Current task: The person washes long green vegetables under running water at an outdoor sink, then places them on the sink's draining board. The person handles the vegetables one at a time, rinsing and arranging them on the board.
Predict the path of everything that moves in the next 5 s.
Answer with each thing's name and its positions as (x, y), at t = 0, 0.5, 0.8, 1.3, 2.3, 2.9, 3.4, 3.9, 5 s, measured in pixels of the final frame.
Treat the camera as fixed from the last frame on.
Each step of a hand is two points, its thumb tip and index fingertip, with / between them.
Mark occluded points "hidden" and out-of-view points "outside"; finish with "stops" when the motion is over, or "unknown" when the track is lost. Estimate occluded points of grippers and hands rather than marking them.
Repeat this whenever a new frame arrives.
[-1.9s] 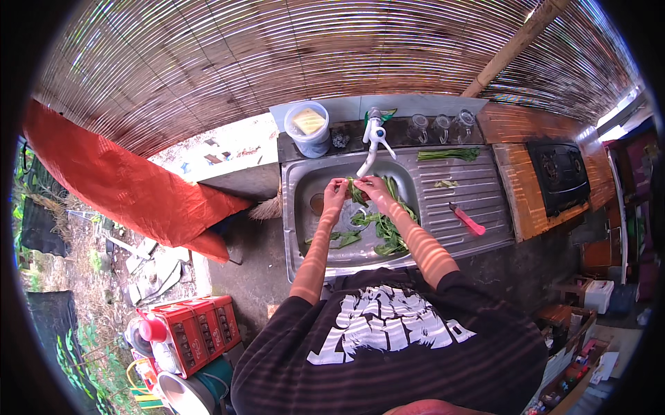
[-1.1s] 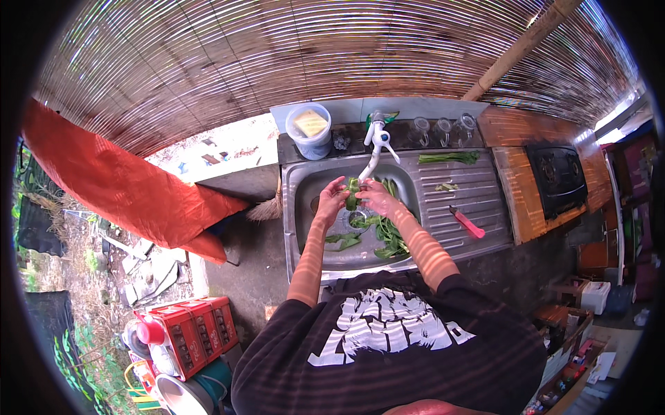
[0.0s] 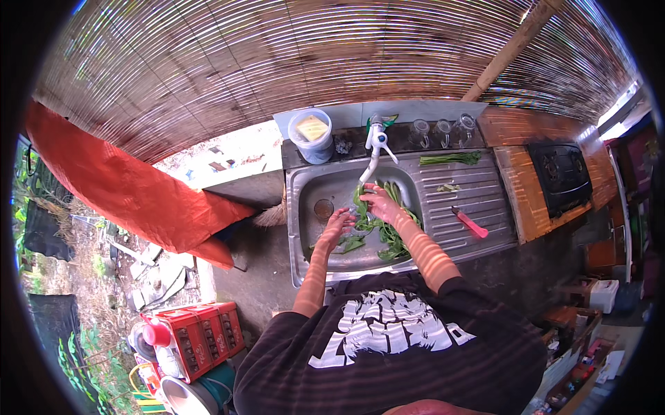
long green leafy stalk: (361, 203) (365, 198) (359, 202) (358, 208) (351, 215) (355, 206) (348, 205) (332, 212) (418, 193)
knife with pink handle: (471, 223) (471, 223) (471, 223) (471, 223) (471, 223) (471, 223) (471, 223) (471, 223) (451, 209)
left hand: (349, 213)/(349, 208) (357, 197)/(359, 193) (349, 191)/(348, 188) (349, 186)/(352, 185) (355, 198)/(355, 200) (358, 192)/(361, 193) (352, 194)/(353, 194) (334, 208)/(338, 206) (423, 192)/(417, 191)
right hand: (361, 195)/(361, 186) (362, 204)/(362, 193) (363, 205)/(363, 201) (364, 220)/(364, 218) (355, 188)/(354, 189) (367, 180)/(365, 183) (396, 165)/(393, 159) (380, 179)/(380, 168) (451, 218)/(448, 211)

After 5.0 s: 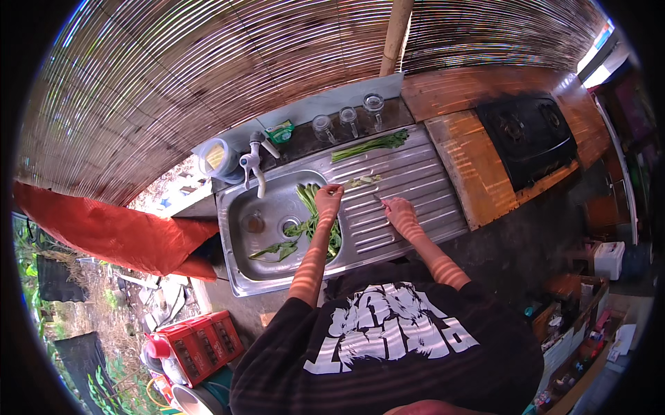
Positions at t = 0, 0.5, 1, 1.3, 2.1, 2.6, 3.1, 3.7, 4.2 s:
long green leafy stalk: (332, 193) (341, 196) (339, 199) (335, 200) (358, 183) (364, 149) stops
knife with pink handle: (380, 201) (367, 190) (354, 192) (371, 199) (395, 209) stops
left hand: (344, 188)/(340, 189) (347, 193)/(343, 193) (345, 194)/(342, 193) (339, 196)/(336, 194) (321, 186)/(320, 182) (333, 163)/(330, 163) (327, 194)/(323, 191) (318, 240)/(317, 235) (282, 251)/(281, 249)
right hand: (388, 209)/(385, 202) (371, 200)/(367, 193) (356, 198)/(353, 193) (369, 204)/(368, 199) (376, 192)/(374, 189) (395, 148)/(394, 144) (399, 173)/(397, 163) (354, 206)/(349, 194) (338, 230)/(331, 221)

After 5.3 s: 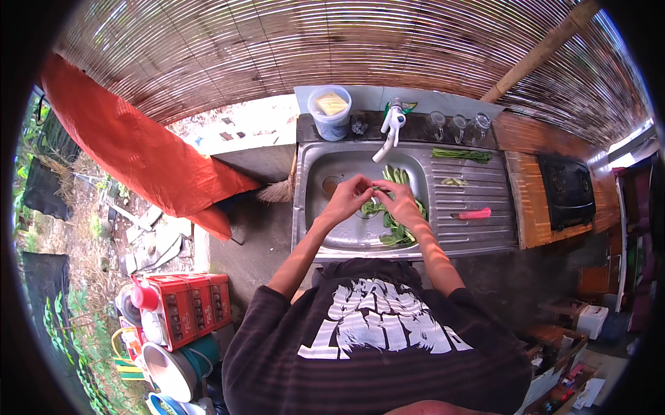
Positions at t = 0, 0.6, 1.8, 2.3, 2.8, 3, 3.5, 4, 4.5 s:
long green leafy stalk: (376, 190) (393, 180) (398, 182) (399, 181) (452, 179) (432, 175) (404, 165) (385, 165) (349, 198)
long green leafy stalk: (371, 197) (356, 194) (373, 187) (361, 194) (329, 199) (322, 207) (333, 196) stops
left hand: (373, 195)/(370, 188) (361, 182)/(363, 177) (379, 184)/(382, 168) (379, 185)/(383, 180) (338, 184)/(341, 181) (336, 201)/(332, 196) (384, 188)/(386, 176) (368, 185)/(370, 183) (350, 189)/(351, 190)
right hand: (377, 194)/(377, 183) (421, 182)/(423, 166) (401, 178)/(399, 171) (399, 178)/(396, 176) (456, 167)/(450, 156) (442, 165)/(435, 157) (416, 150)/(410, 148) (408, 147)/(405, 144) (397, 144)/(410, 125)

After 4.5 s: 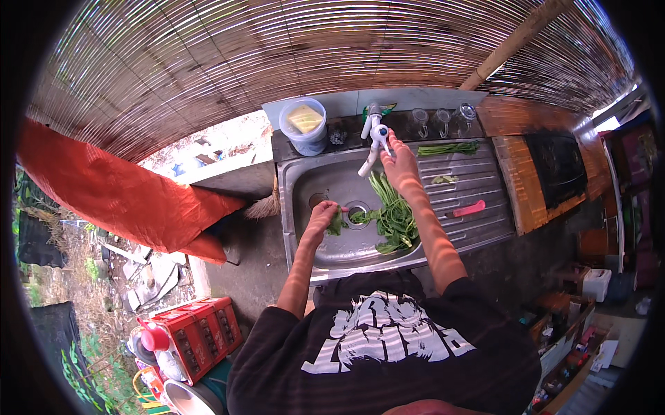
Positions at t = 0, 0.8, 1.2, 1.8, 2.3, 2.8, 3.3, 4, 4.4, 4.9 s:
long green leafy stalk: (338, 215) (349, 200) (344, 204) (346, 200) (345, 196) (345, 193) (346, 191) (346, 197) (344, 192) (334, 189)
left hand: (338, 204)/(339, 205) (349, 210)/(346, 207) (339, 221)/(335, 219) (352, 190)/(350, 190) (354, 188)/(357, 192) (351, 189)/(352, 190) (353, 190)/(354, 191) (351, 190)/(354, 191) (355, 182)/(357, 183) (344, 181)/(344, 181)
right hand: (381, 152)/(392, 130) (352, 183)/(347, 184) (354, 178)/(354, 180) (355, 180)/(352, 179) (357, 185)/(357, 185) (354, 185)/(356, 186) (355, 185)/(357, 184) (357, 185)/(357, 186) (396, 161)/(400, 152) (385, 163)/(385, 154)

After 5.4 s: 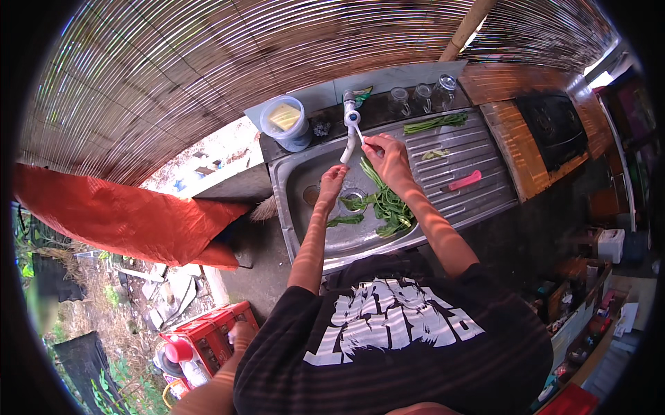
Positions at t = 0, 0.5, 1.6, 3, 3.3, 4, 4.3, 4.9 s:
long green leafy stalk: (338, 177) (331, 189) (417, 167) (415, 168) (415, 171) (416, 169) (414, 183) (443, 163)
knife with pink handle: (461, 182) (461, 182) (461, 182) (447, 164) (436, 169) (438, 168) (448, 179) (463, 182)
left hand: (344, 169)/(347, 170) (335, 182)/(338, 186) (356, 201)/(348, 194) (415, 167)/(410, 168) (414, 170)/(411, 170) (413, 167)/(410, 167) (411, 182)/(406, 177) (419, 160)/(414, 159)
right hand: (365, 148)/(366, 139) (359, 164)/(361, 157) (414, 161)/(411, 159) (451, 169)/(445, 162) (441, 174)/(432, 166) (441, 176)/(433, 168) (451, 184)/(445, 172) (441, 176)/(436, 175)

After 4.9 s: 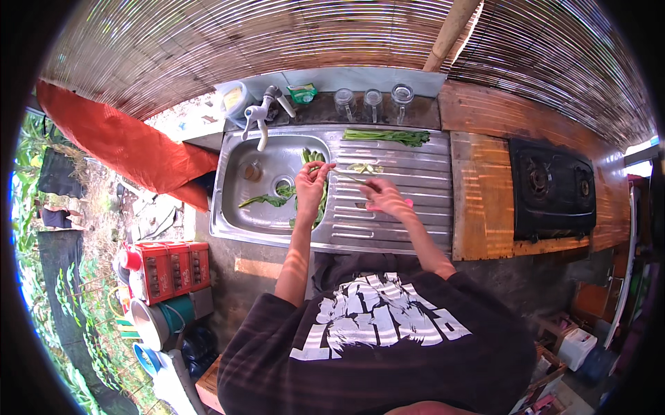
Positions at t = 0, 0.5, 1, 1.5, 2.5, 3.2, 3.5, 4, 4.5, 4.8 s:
long green leafy stalk: (351, 177) (382, 136) (384, 137) (384, 137) hidden hidden hidden hidden hidden hidden
long green leafy stalk: (264, 199) (264, 199) (264, 199) (264, 199) (276, 201) (220, 168) (226, 168) (239, 164) (229, 161) (226, 162)
left hand: (327, 166)/(325, 164) (354, 141)/(351, 140) (355, 175)/(353, 167) (321, 197)/(319, 192) (266, 207)/(264, 201) (218, 173)/(218, 164) (214, 168)/(214, 158) (227, 169)/(232, 158) (212, 169)/(211, 161) (205, 169)/(203, 165)
right hand: (361, 191)/(363, 189) (407, 143)/(407, 140) (376, 183)/(377, 170) (376, 188)/(375, 179) (288, 211)/(286, 204) (220, 170)/(217, 162) (225, 164)/(228, 161) (228, 173)/(237, 158) (231, 165)/(236, 161) (230, 166)/(235, 162)

